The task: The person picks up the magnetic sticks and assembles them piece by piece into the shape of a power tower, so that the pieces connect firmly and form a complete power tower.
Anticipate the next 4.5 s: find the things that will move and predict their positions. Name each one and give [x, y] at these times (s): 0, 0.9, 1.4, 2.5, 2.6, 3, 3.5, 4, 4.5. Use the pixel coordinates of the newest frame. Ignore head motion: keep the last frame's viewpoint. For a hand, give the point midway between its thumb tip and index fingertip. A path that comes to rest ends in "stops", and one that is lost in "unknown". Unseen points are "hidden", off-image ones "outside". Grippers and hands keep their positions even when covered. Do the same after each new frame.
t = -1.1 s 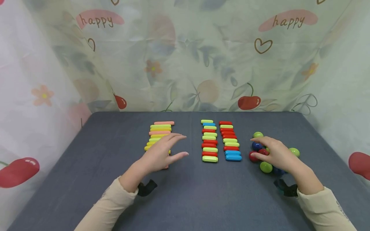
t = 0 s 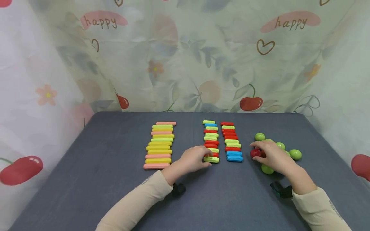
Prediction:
short lime magnetic stick: [212, 160] [213, 157] [207, 168] [196, 174] [196, 175] [200, 181] [204, 191] [198, 187] [197, 187]
red magnetic ball: [256, 155] [231, 152] [218, 157] [192, 158] [192, 159] [195, 164] [195, 173] [188, 170] [187, 170]
short blue magnetic stick: [235, 158] [235, 158] [235, 158] [236, 162] [236, 164] [216, 163] [209, 168] [202, 165] [201, 165]
left hand: [211, 160] [209, 159] [208, 161] [194, 157] [194, 158] [198, 164] [205, 170] [200, 167] [199, 167]
right hand: [249, 151] [229, 151] [217, 154] [235, 163] [234, 164] [217, 165] [210, 166] [245, 140] [254, 143]

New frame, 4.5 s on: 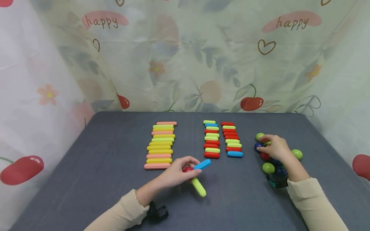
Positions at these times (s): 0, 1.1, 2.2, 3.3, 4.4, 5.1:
short lime magnetic stick: [198, 187] [200, 186] [209, 194] stops
red magnetic ball: [188, 170] [189, 170] [194, 194] stops
short blue magnetic stick: [202, 165] [203, 165] [197, 182] [195, 180] stops
dark blue magnetic ball: [259, 146] [217, 158] [200, 164] [195, 162] [190, 164] [190, 164]
short red magnetic stick: [212, 155] [212, 155] [211, 155] [211, 161] [205, 164] [205, 164]
red magnetic ball: [265, 156] [265, 156] [265, 156] [265, 156] [266, 157] [250, 152]
right hand: [255, 143] [218, 155] [215, 152] [214, 160] [258, 150] [245, 150]

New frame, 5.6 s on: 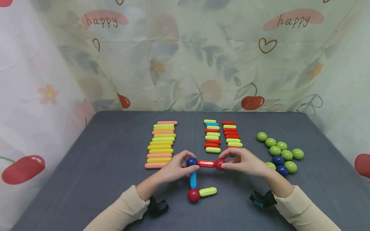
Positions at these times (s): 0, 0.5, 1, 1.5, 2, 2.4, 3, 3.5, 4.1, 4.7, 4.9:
short lime magnetic stick: [208, 192] [207, 194] [207, 195] [203, 183] stops
red magnetic ball: [194, 196] [192, 194] [194, 193] [190, 182] [190, 181] [188, 182] [187, 180] stops
short blue magnetic stick: [193, 180] [194, 178] [195, 173] [196, 168] [196, 168] [195, 170] [197, 171] stops
dark blue magnetic ball: [192, 162] [195, 165] [195, 166] [199, 160] [200, 160] [200, 160] [206, 162] [208, 163] stops
short red magnetic stick: [206, 164] [208, 168] [209, 170] [209, 169] [208, 170] [208, 170] [211, 175] stops
red magnetic ball: [220, 164] [222, 171] [222, 175] [220, 178] [217, 181] [217, 181] [215, 189] stops
short blue magnetic stick: [236, 153] [236, 153] [236, 153] [236, 153] [236, 153] [236, 154] [236, 156] [215, 154] [212, 156] stops
left hand: [197, 161] [198, 164] [202, 193] [198, 182] [197, 181] [193, 179] [188, 179] unknown
right hand: [220, 161] [220, 167] [219, 170] [219, 173] [217, 176] [222, 164] [232, 156] [215, 154] [233, 148] [242, 151] [235, 150]

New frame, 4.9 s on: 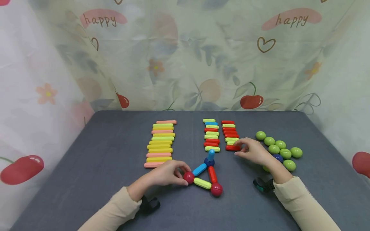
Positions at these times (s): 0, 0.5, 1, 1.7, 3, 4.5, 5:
short red magnetic stick: [233, 148] [229, 155] [220, 183] [216, 180] [222, 181] stops
short lime magnetic stick: [212, 149] [212, 149] [212, 149] [212, 149] [200, 156] [194, 166] [194, 166]
right hand: [234, 149] [228, 158] [218, 183] [214, 148] [201, 155] [229, 142] [263, 160]

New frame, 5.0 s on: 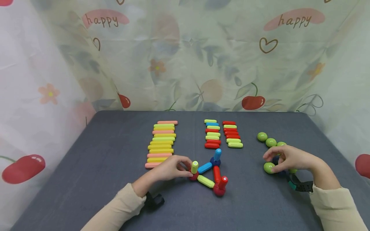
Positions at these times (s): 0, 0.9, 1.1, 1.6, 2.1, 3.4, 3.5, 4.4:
green magnetic ball: [269, 167] [225, 146] [220, 149] stops
dark blue magnetic ball: [277, 160] [277, 160] [277, 160] [277, 160] [278, 159] [224, 175] stops
right hand: [264, 162] [226, 143] [221, 144] [249, 140] [272, 157] [225, 170] [225, 170] [275, 165]

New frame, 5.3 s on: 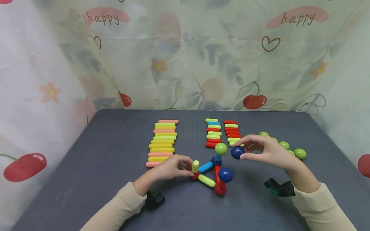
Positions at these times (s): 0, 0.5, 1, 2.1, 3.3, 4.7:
dark blue magnetic ball: [238, 153] [202, 155] [197, 159] [201, 163] stops
long pink magnetic stick: [154, 164] [154, 164] [154, 164] [154, 164] [194, 155] [206, 162]
left hand: [194, 170] [194, 169] [194, 170] [191, 169] [194, 146] [210, 152]
right hand: [236, 150] [202, 153] [198, 156] [218, 147] stops

